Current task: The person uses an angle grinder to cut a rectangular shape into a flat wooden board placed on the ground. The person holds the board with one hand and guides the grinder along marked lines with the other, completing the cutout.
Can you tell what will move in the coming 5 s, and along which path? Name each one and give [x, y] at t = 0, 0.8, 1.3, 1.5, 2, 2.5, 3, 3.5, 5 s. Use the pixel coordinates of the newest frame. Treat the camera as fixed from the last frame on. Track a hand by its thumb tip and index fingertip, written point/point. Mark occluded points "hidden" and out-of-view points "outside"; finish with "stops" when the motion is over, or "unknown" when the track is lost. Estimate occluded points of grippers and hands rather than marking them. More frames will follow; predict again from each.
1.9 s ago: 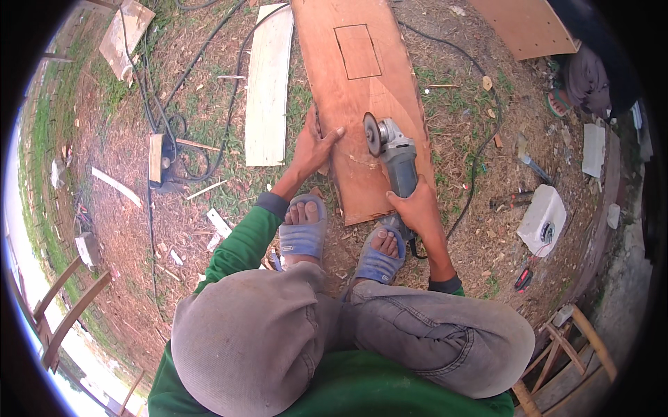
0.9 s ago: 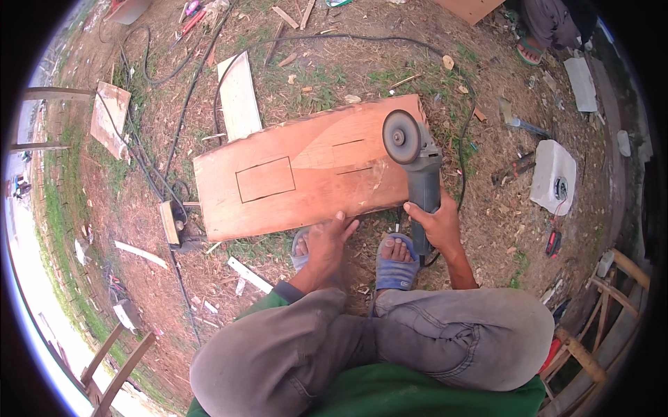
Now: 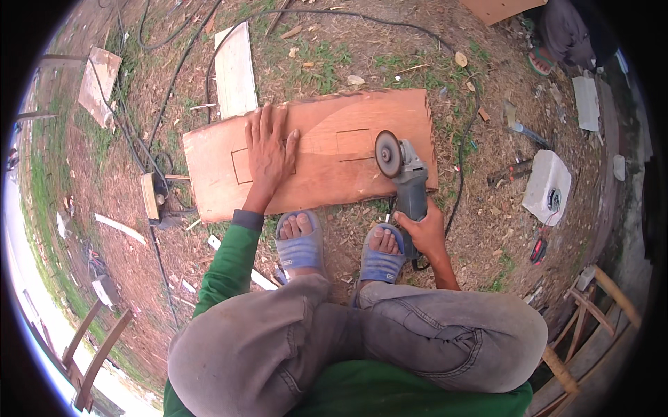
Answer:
gray corded angle grinder: [408, 185] [406, 181] [402, 178] [401, 177] [402, 174] [402, 171] [405, 166] [405, 164] [405, 170]
right hand: [396, 214]/[408, 203] [394, 210]/[411, 199] [393, 210]/[411, 197] [392, 210]/[411, 196] [392, 207]/[412, 195] [392, 204]/[414, 189] [393, 200]/[412, 188] [393, 197]/[412, 188] [394, 203]/[416, 188]

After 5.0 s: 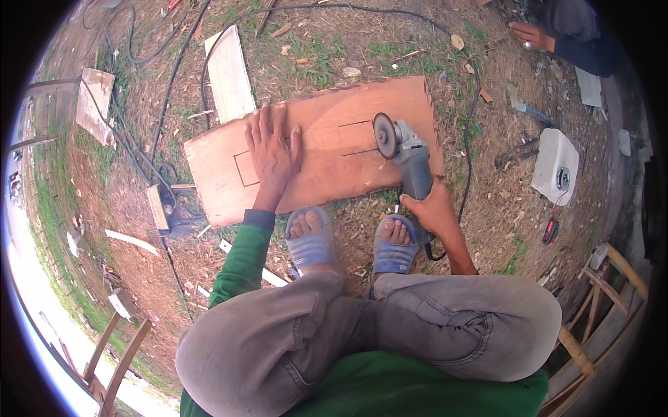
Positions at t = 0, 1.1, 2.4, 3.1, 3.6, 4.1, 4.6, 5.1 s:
reddish plywood board with marked rectangles: [314, 150] [313, 142] [324, 144] [333, 138] stops
gray corded angle grinder: [411, 163] [397, 147] [430, 156] [417, 158] [415, 156] stops
left hand: [297, 129]/[282, 105] [295, 125]/[280, 101] [323, 98]/[291, 107] [327, 119]/[306, 94] unknown
right hand: [403, 197]/[423, 180] [389, 183]/[410, 171] [412, 187]/[422, 176] [407, 190]/[419, 178] [406, 188]/[419, 178] [406, 188]/[418, 179] [405, 189]/[420, 178] [404, 184]/[419, 173]

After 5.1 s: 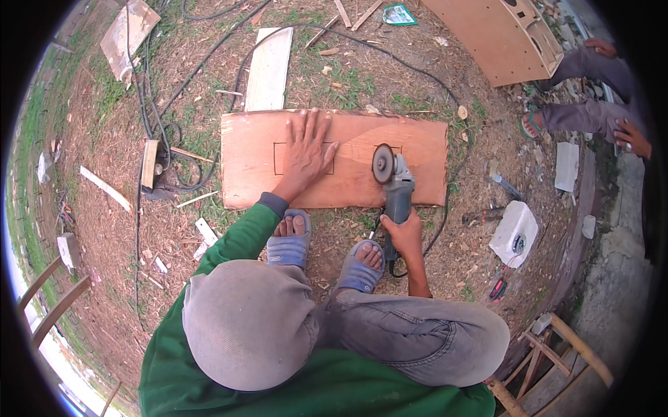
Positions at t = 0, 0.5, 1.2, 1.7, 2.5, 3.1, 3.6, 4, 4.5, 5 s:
gray corded angle grinder: [397, 193] [398, 186] [398, 181] [396, 187] [397, 185] [397, 183] [397, 184] [397, 185] [406, 198] [427, 206]
right hand: [382, 217]/[396, 211] [382, 211]/[397, 204] [384, 206]/[395, 201] [384, 213]/[397, 207] [385, 212]/[398, 207] [385, 211]/[397, 205] [384, 212]/[399, 205] [383, 213]/[401, 205] [388, 219]/[395, 216] [405, 224]/[412, 218]

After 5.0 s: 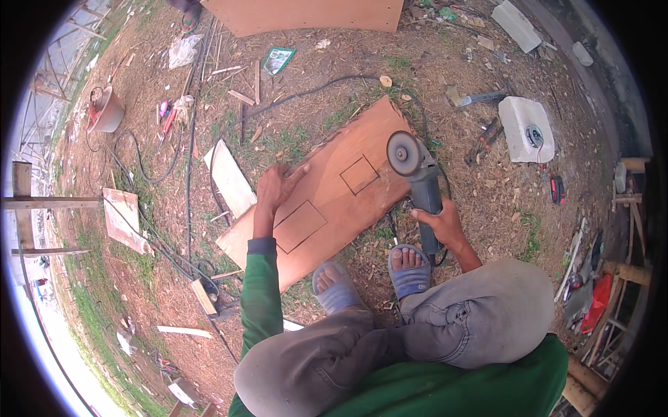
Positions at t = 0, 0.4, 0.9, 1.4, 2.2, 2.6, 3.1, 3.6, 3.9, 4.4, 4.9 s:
reddish plywood board with marked rectangles: [324, 200] [306, 159] [356, 188] [357, 196] [352, 198] stops
gray corded angle grinder: [422, 182] [437, 176] [440, 159] [358, 166] [351, 164] [352, 165] [352, 165] [352, 167] [354, 167] stops
left hand: [307, 172]/[289, 174] [258, 147]/[260, 166] [311, 205]/[321, 203] [334, 222]/[334, 216] [337, 229]/[338, 222] stops
right hand: [414, 212]/[419, 201] [426, 207]/[429, 196] [435, 195]/[440, 183] [362, 196]/[371, 183] [357, 194]/[367, 176] [358, 194]/[371, 176] [359, 196]/[372, 179] [360, 197]/[371, 179] [362, 200]/[376, 181] stops

